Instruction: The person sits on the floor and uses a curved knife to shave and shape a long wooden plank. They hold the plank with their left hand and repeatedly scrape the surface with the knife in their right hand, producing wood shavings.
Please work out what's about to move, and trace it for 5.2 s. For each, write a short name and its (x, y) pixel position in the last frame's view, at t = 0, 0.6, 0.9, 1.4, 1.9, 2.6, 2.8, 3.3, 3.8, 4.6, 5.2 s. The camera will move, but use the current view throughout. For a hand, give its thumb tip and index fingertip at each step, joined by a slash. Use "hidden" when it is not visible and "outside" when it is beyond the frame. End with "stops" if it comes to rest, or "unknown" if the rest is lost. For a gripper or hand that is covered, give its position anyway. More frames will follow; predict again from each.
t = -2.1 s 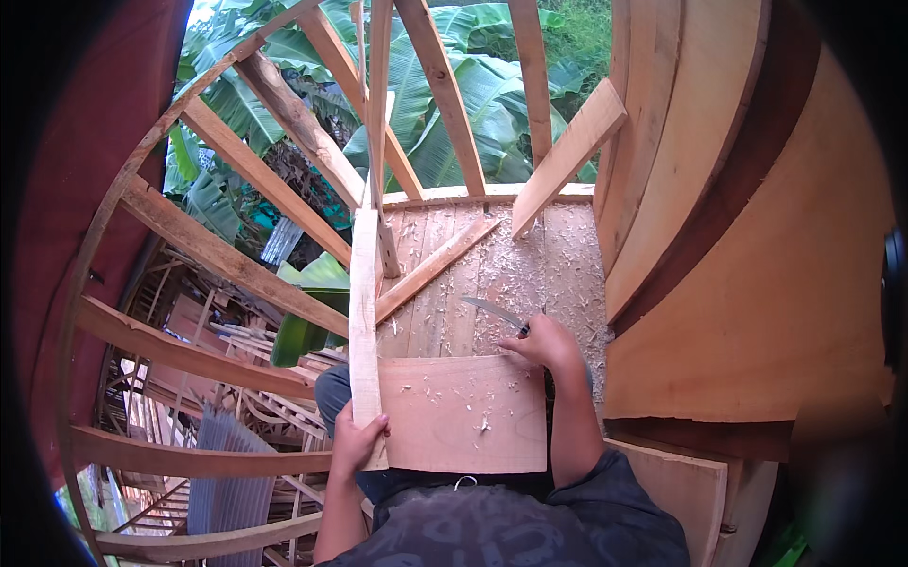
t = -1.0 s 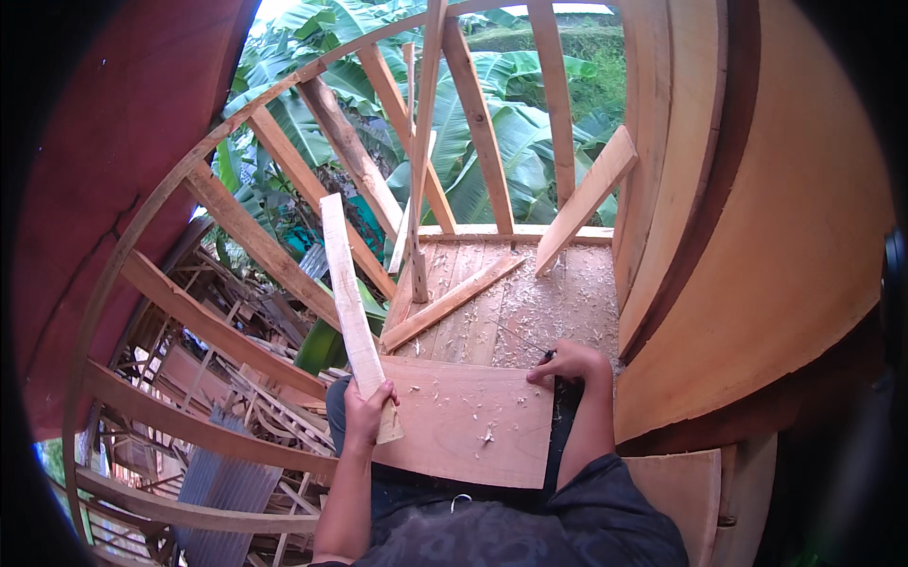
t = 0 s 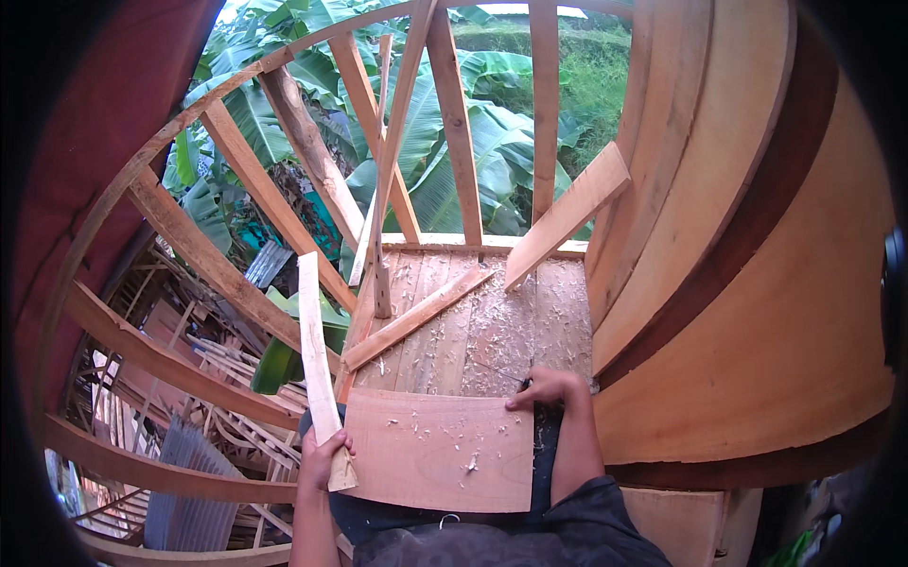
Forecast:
long pale wooden plank: (318, 371) (330, 350) (380, 323) (429, 337) (421, 336) (400, 321) (397, 326) (430, 337) (427, 336) (419, 346) (410, 353)
curved knife: (514, 378) (501, 374) (510, 331) (447, 396) (449, 385) (438, 376) (432, 388) (466, 349) (440, 379) (440, 389) (446, 377)
left hand: (343, 429)/(339, 427) (355, 427)/(348, 418) (388, 424)/(382, 409) (423, 454)/(415, 425) (422, 454)/(411, 424) (420, 436)/(407, 402) (415, 434)/(404, 397) (434, 452)/(426, 407) (431, 450)/(418, 407) (422, 466)/(412, 420) (418, 473)/(408, 429)
right hand: (512, 407)/(535, 404) (501, 403)/(527, 400) (507, 349)/(510, 371) (450, 405)/(487, 392) (452, 394)/(494, 385) (458, 413)/(463, 408) (467, 428)/(453, 421) (483, 393)/(474, 378) (472, 416)/(467, 403) (478, 422)/(468, 413) (473, 410)/(461, 403)

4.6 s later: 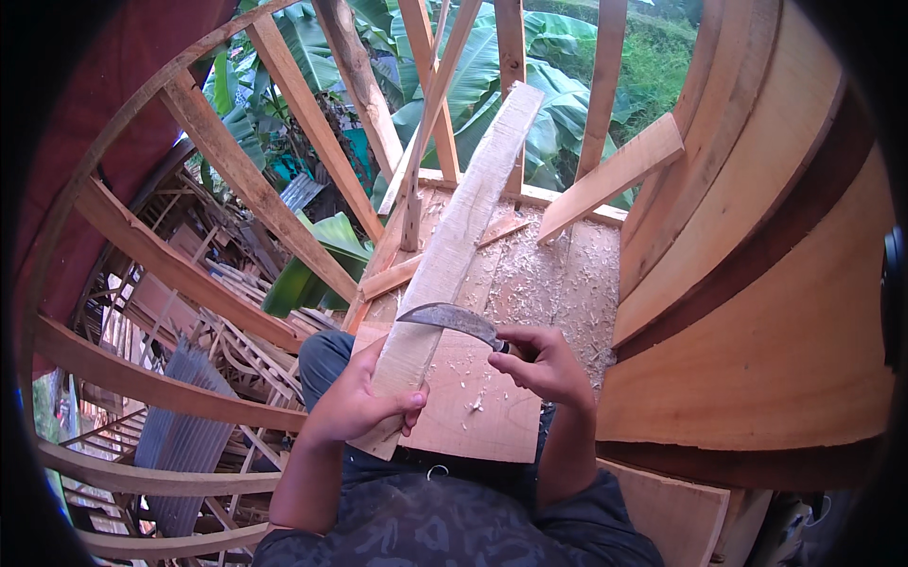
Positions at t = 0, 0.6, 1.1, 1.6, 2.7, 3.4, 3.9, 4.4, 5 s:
long pale wooden plank: (447, 265) (436, 271) (424, 269) (423, 276) (428, 297) (437, 304) (439, 310) (439, 321) (447, 320)
curved knife: (460, 320) (469, 307) (445, 323) (430, 346) (433, 354) (464, 320) (461, 335) (482, 309) (457, 386)
left hand: (427, 398)/(424, 346) (421, 405)/(418, 356) (418, 407)/(410, 354) (412, 412)/(408, 362) (411, 446)/(405, 387) (414, 453)/(413, 393) (418, 447)/(415, 384) (414, 455)/(415, 402) (421, 471)/(416, 417)
right hand: (493, 363)/(485, 352) (491, 347)/(479, 339) (480, 365)/(469, 355) (474, 374)/(465, 357) (475, 391)/(462, 373) (500, 365)/(488, 352) (501, 380)/(490, 363) (510, 371)/(500, 353) (507, 420)/(491, 404)

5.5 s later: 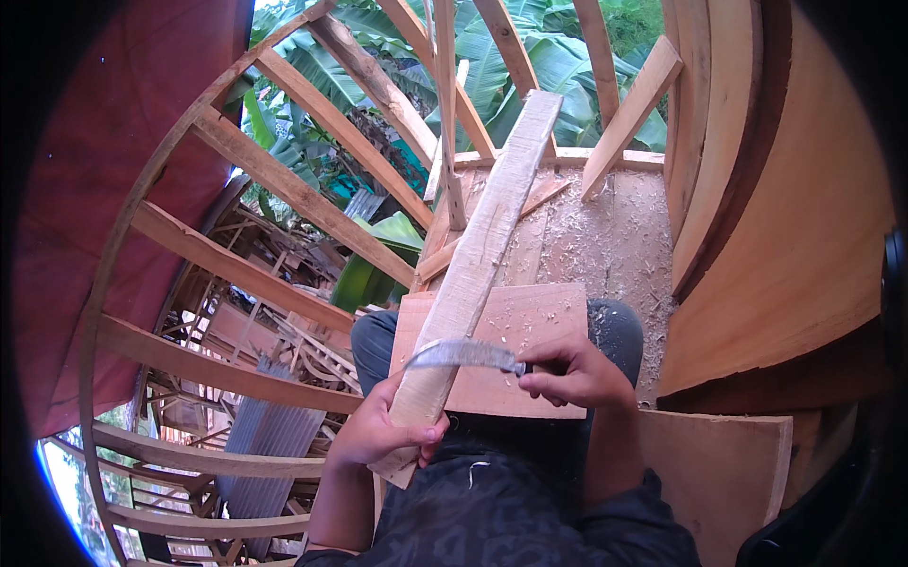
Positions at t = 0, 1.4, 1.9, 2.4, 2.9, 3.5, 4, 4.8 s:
long pale wooden plank: (467, 283) (456, 303) (440, 307) (442, 303) (441, 304) (449, 294) (470, 303) (450, 311)
curved knife: (475, 354) (470, 354) (461, 348) (470, 349) (489, 305) (496, 314) (493, 315) (550, 274)
left hand: (439, 432)/(443, 377) (428, 454)/(432, 401) (420, 453)/(420, 402) (409, 462)/(416, 404) (408, 459)/(416, 405) (411, 468)/(418, 407) (421, 471)/(431, 414) (399, 478)/(414, 423)
right hand: (523, 383)/(511, 370) (521, 379)/(512, 368) (503, 391)/(498, 378) (520, 392)/(505, 360) (524, 367)/(520, 337) (530, 365)/(509, 367) (521, 382)/(509, 386) (550, 337)/(540, 343)

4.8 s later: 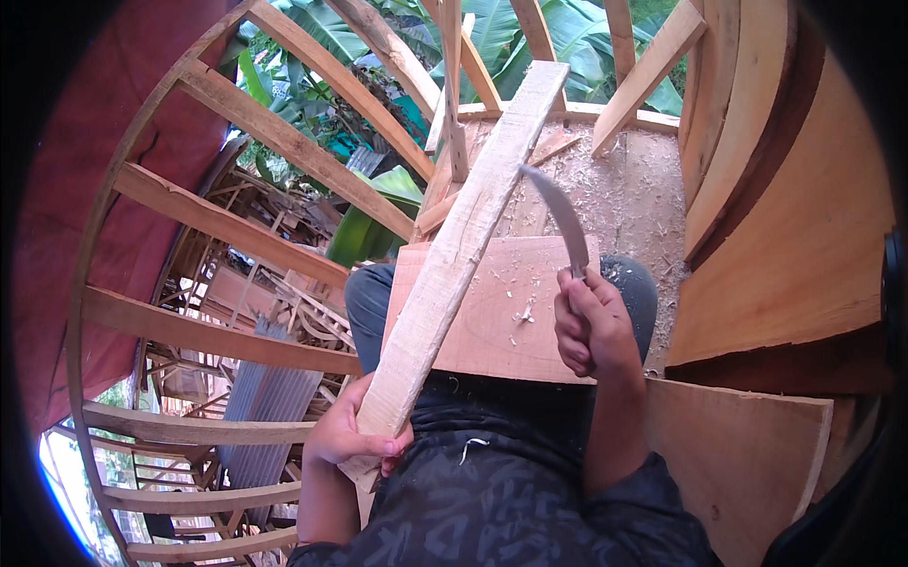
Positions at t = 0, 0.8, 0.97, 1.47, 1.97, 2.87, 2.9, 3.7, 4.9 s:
long pale wooden plank: (454, 259) (477, 260) (475, 246) (467, 230) (469, 241) (475, 266) (474, 265) (469, 259) (464, 270)
curved knife: (566, 223) (610, 225) (530, 273) (549, 304) (488, 298) (489, 286) (488, 280) (506, 290) (460, 328)
left hand: (394, 448)/(411, 385) (403, 456)/(423, 391) (391, 468)/(414, 400) (380, 477)/(401, 405) (398, 465)/(413, 391) (399, 460)/(421, 392) (399, 459)/(422, 390) (394, 455)/(418, 388) (405, 452)/(420, 388)
right hand: (564, 293)/(553, 299) (577, 285)/(576, 287) (546, 342)/(544, 342) (575, 373)/(566, 377) (519, 380)/(513, 371) (510, 373)/(503, 358) (510, 367)/(504, 350) (523, 370)/(523, 351) (501, 383)/(491, 377)

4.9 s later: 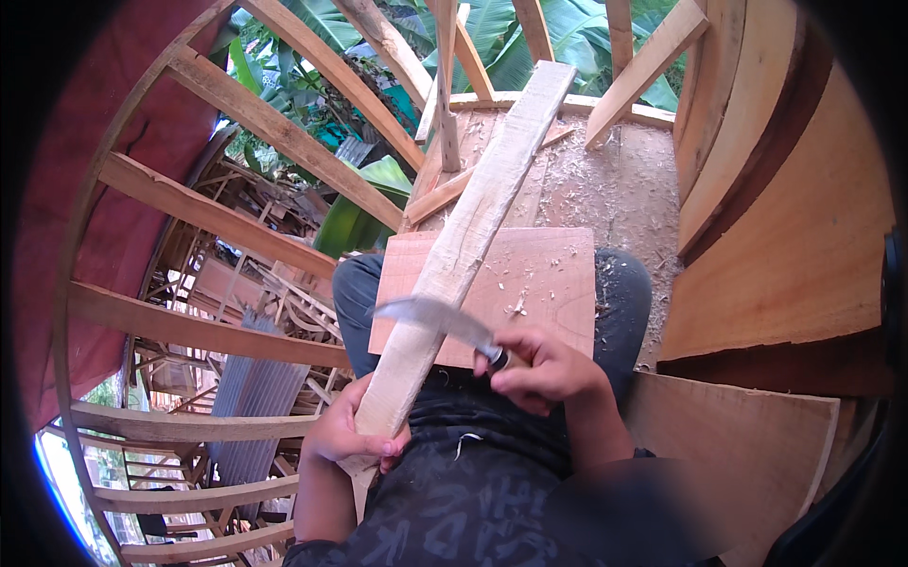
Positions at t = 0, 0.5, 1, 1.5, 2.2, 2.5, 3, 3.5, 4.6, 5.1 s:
long pale wooden plank: (455, 261) (454, 259) (444, 268) (437, 256) (429, 254) (434, 269) (435, 267) (426, 263) (456, 275) (455, 278)
curved knife: (451, 320) (477, 280) (474, 268) (433, 327) (461, 277) (476, 249) (458, 286) (446, 306) (475, 301) (493, 279)
left hand: (395, 449)/(410, 382) (398, 451)/(408, 380) (394, 441)/(407, 374) (395, 434)/(406, 371) (393, 437)/(403, 373) (400, 429)/(414, 367) (392, 433)/(409, 370) (382, 441)/(401, 372) (400, 460)/(427, 387) (395, 463)/(423, 392)
right hand: (493, 378)/(483, 371) (505, 349)/(491, 340) (503, 334)/(491, 324) (484, 374)/(466, 363) (490, 342)/(478, 327) (507, 315)/(495, 299) (495, 354)/(475, 338) (492, 355)/(473, 339) (517, 369)/(500, 348) (522, 349)/(504, 337)

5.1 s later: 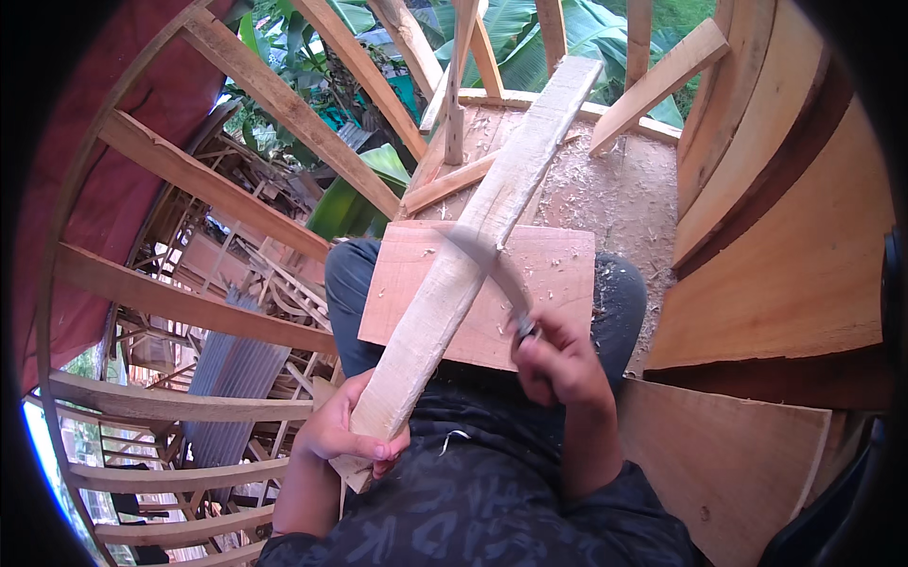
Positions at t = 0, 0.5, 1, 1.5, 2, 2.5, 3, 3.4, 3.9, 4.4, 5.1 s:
long pale wooden plank: (460, 265) (450, 272) (453, 275) (461, 286) (445, 270) (475, 298) (464, 294) (455, 286) (441, 264) (401, 242) (437, 263)
curved knife: (498, 269) (488, 254) (495, 258) (549, 245) (485, 275) (498, 298) (453, 358) (465, 299) (454, 290) (402, 361) (413, 358)
left hand: (386, 454)/(416, 381) (384, 440)/(413, 372) (391, 436)/(417, 369) (376, 455)/(423, 392) (375, 460)/(406, 390) (400, 478)/(429, 412) (403, 481)/(415, 419) (405, 486)/(413, 418) (407, 472)/(412, 402) (351, 457)/(378, 389) (369, 466)/(394, 401)
right hand: (522, 343)/(505, 329) (511, 327)/(499, 313) (517, 325)/(506, 311) (534, 303)/(542, 288) (493, 341)/(501, 335) (492, 339)/(507, 343) (482, 357)/(493, 361) (495, 324)/(506, 329) (473, 314)/(488, 318) (454, 426)/(453, 408) (470, 400)/(446, 391)

